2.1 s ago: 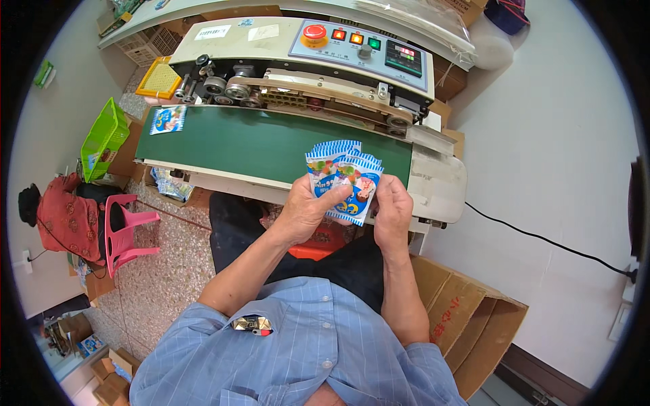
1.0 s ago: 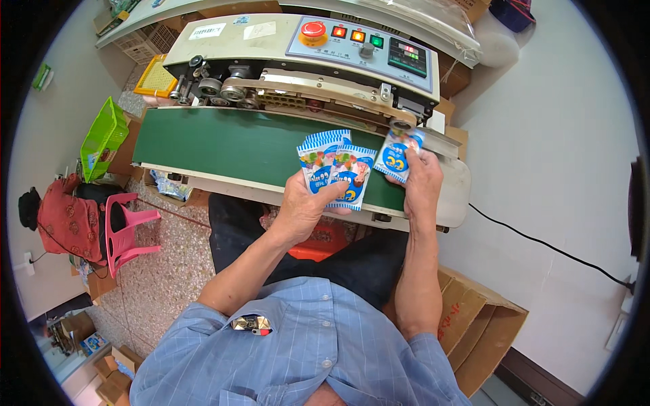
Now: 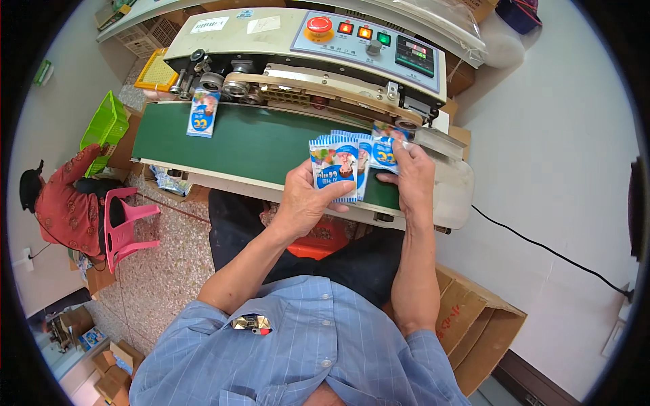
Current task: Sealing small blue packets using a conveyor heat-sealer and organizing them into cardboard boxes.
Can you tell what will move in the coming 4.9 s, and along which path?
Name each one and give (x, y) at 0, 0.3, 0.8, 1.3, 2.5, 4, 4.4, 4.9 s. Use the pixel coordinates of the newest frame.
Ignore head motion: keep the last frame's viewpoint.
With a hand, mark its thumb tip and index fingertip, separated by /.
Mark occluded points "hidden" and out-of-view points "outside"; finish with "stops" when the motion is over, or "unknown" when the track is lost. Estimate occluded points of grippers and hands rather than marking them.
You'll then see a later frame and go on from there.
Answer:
stack of blue packets: (339, 165) (340, 173) (360, 181) (345, 173) (425, 171) (265, 201) (265, 201) hidden
blue packet: (387, 147) (319, 128) (319, 128) (319, 128) hidden hidden hidden hidden
blue packet: hidden (374, 168) (420, 157) (323, 129) (323, 129) hidden hidden hidden
blue packet: hidden hidden hidden (378, 174) (268, 121) hidden hidden hidden
left hand: (351, 182)/(349, 166) (355, 186)/(355, 173) (357, 189)/(367, 181) (364, 188)/(362, 178) (373, 222)/(375, 218) (296, 227)/(297, 223) (294, 228)/(295, 226) (295, 228)/(298, 229)
right hand: (398, 141)/(390, 144) (378, 175)/(371, 172) (431, 157)/(420, 160) (375, 185)/(367, 174) (427, 165)/(421, 161) (420, 358)/(434, 351) (408, 360)/(418, 357) (410, 366)/(424, 358)

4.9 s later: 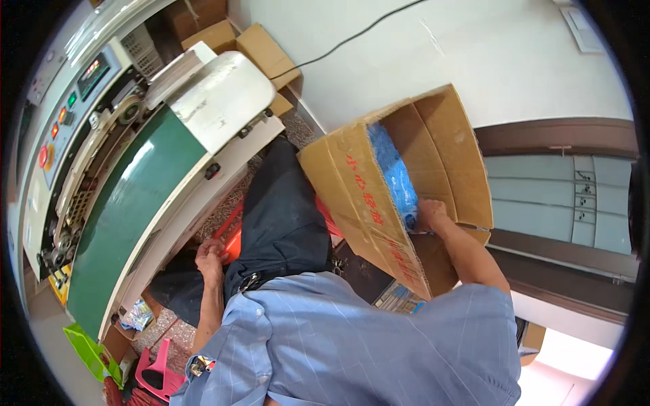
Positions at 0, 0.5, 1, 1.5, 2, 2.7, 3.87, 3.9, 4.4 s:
stack of blue packets: (414, 220) (363, 153) (168, 238) (147, 136) (200, 88) (221, 104) (139, 230) stops
left hand: (213, 244)/(215, 241) (289, 242)/(216, 145) (212, 259)/(164, 215) (173, 158)/(133, 150) (208, 110)/(166, 90) (226, 157)/(170, 127) (151, 240)/(136, 220) (152, 238)/(136, 218) (152, 233)/(132, 222)
right hand: (418, 227)/(423, 209) (395, 170)/(385, 122) (189, 286)/(128, 192) (152, 157)/(149, 131) (197, 113)/(201, 71) (239, 110)/(219, 94) (163, 201)/(157, 196) (164, 199)/(158, 194) (165, 218)/(158, 200)

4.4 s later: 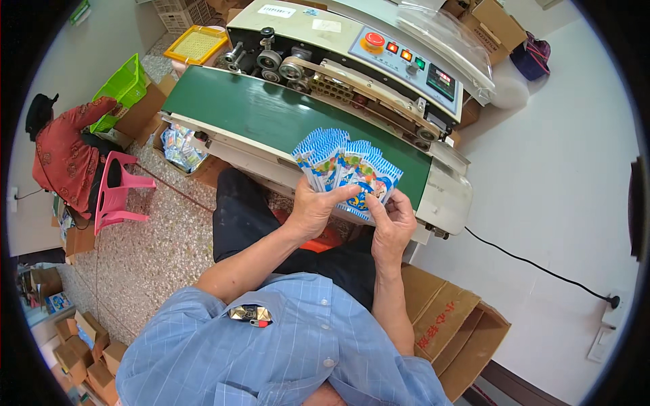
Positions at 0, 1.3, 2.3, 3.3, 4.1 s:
stack of blue packets: (346, 173) (329, 163) (332, 156) (331, 154) (340, 156)
blue packet: hidden (393, 201) (362, 121) (362, 121) hidden
blue packet: hidden (415, 197) (434, 166) (297, 99) (297, 99)
blue packet: hidden hidden hidden (376, 178) (434, 169)
left hand: (357, 190)/(350, 163) (349, 180)/(339, 156) (350, 174)/(340, 146) (355, 177)/(347, 153) (354, 178)/(345, 154)
right hand: (371, 198)/(381, 186) (400, 196)/(402, 183) (425, 161)/(423, 160) (388, 183)/(385, 180) (431, 165)/(428, 163)

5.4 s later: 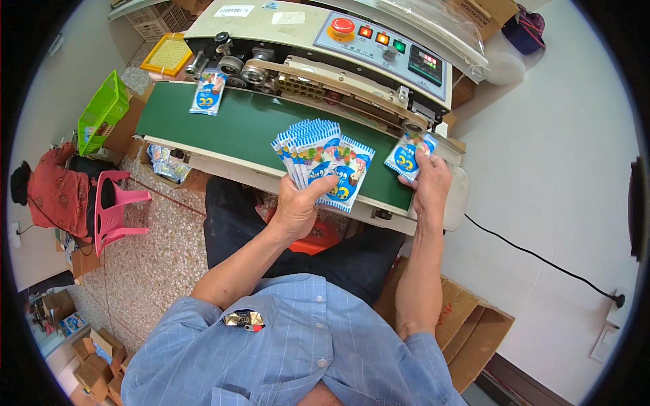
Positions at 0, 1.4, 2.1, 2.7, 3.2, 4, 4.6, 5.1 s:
blue packet: (410, 154) (187, 96) hidden hidden hidden hidden hidden hidden
blue packet: hidden hidden (359, 185) (396, 181) (400, 148) (240, 102) (240, 102) hidden
blue packet: hidden hidden hidden hidden hidden (419, 158) (306, 115) (306, 115)
left hand: (337, 181)/(330, 156) (339, 178)/(329, 151) (343, 196)/(337, 169) (336, 186)/(328, 160) (338, 184)/(332, 160) (340, 183)/(339, 165) (347, 185)/(345, 165) (346, 200)/(342, 180)
right hand: (421, 148)/(415, 151) (394, 163)/(389, 163) (366, 194)/(362, 189) (398, 182)/(395, 174) (403, 143)/(397, 144) (417, 155)/(412, 152) (377, 181)/(364, 176) (360, 195)/(356, 181)

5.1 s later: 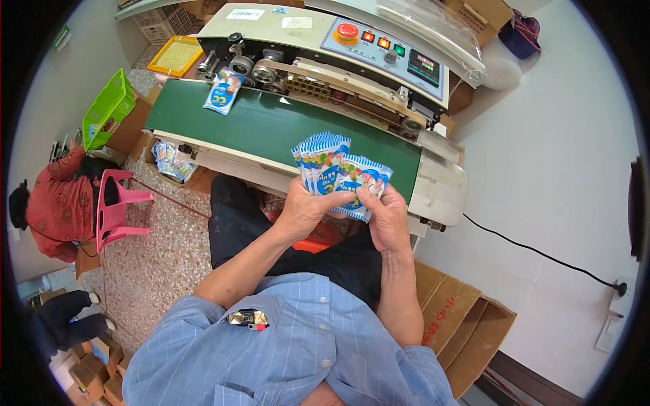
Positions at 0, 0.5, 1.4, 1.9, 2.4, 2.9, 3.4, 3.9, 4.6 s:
stack of blue packets: (322, 162) (331, 159) (336, 161) (333, 157) (329, 152) (336, 155) (344, 156) stops
blue packet: (361, 186) (366, 184) (406, 150) (318, 113) (318, 113) (318, 113) hidden hidden hidden
blue packet: hidden (387, 187) (427, 156) (418, 157) (346, 119) (346, 119) (346, 119) hidden hidden
blue packet: hidden hidden hidden hidden (361, 171) (419, 160) (352, 120) stops
blue packet: hidden hidden hidden hidden hidden hidden hidden (418, 155) (293, 109)
left hand: (350, 193)/(347, 175) (352, 190)/(347, 170) (347, 184)/(350, 173) (341, 179)/(343, 165) (350, 179)/(349, 164) (346, 173)/(347, 164) (352, 173)/(351, 163) (350, 170)/(352, 161) (350, 168)/(355, 163)
right hand: (364, 189)/(360, 176) (364, 188)/(367, 175) (411, 148)/(412, 144) (412, 148)/(410, 146) (384, 166)/(375, 161) (422, 158)/(416, 156) (390, 167)/(382, 163) (421, 156)/(415, 155) (423, 166)/(416, 160)

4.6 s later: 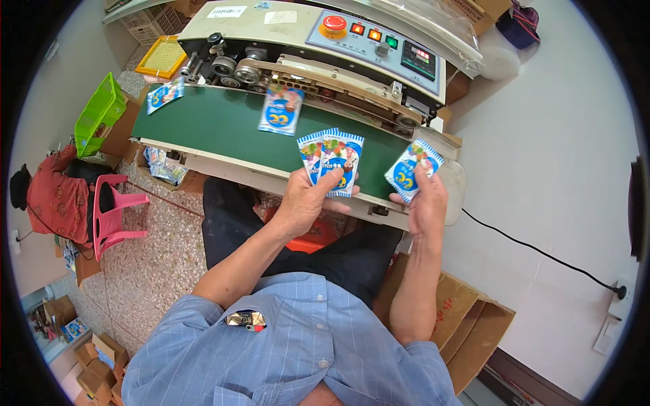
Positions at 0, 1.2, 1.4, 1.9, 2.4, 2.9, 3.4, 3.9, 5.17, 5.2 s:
stack of blue packets: (331, 161) (349, 175) (351, 173) (419, 168) (387, 144) (352, 155) (352, 155) hidden hidden hidden
blue packet: (413, 170) (237, 99) (237, 99) (237, 99) hidden hidden hidden hidden hidden hidden
blue packet: hidden (414, 149) (389, 138) (205, 106) (205, 106) (205, 106) hidden hidden hidden hidden
left hand: (341, 171)/(347, 164) (356, 187)/(361, 193) (357, 190)/(362, 194) (369, 212)/(373, 213) (354, 228)/(356, 227) (292, 233)/(298, 225) (289, 238)/(286, 223) (282, 238)/(276, 224) (353, 250)/(353, 239) (370, 255)/(370, 241)
right hand: (419, 166)/(412, 159) (415, 150)/(410, 147) (403, 143)/(397, 142) (418, 166)/(414, 162) (399, 146)/(396, 145) (360, 280)/(366, 269) (439, 330)/(440, 331) (411, 290)/(413, 295) (467, 327)/(459, 339) (472, 332)/(463, 344)

